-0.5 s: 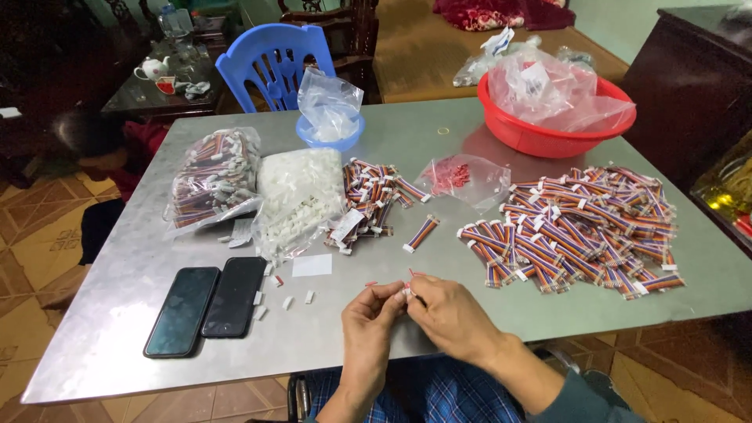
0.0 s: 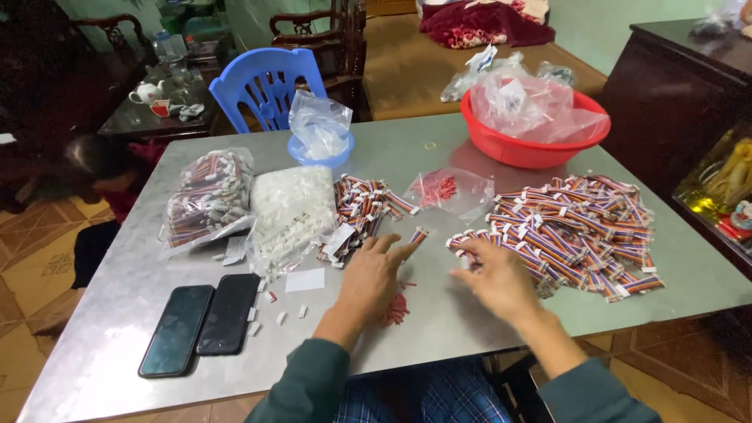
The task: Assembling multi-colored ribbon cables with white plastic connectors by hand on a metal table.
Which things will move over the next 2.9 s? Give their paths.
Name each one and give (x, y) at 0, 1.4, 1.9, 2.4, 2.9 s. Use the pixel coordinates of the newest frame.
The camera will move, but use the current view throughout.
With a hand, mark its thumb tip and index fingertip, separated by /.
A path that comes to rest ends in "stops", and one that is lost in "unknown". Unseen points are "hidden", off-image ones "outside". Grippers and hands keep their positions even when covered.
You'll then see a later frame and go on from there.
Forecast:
multi-colored ribbon cable with white connectors: (415, 241) (439, 293) (407, 314) (405, 322) (403, 304)
left hand: (400, 260)/(417, 248) (345, 261)/(345, 250) (387, 303)/(391, 292) (392, 305)/(396, 295) (395, 305)/(398, 296)
right hand: (456, 278)/(456, 254) (421, 293)/(414, 269) (405, 308)/(390, 293) (403, 315)/(385, 296) (407, 307)/(420, 321)

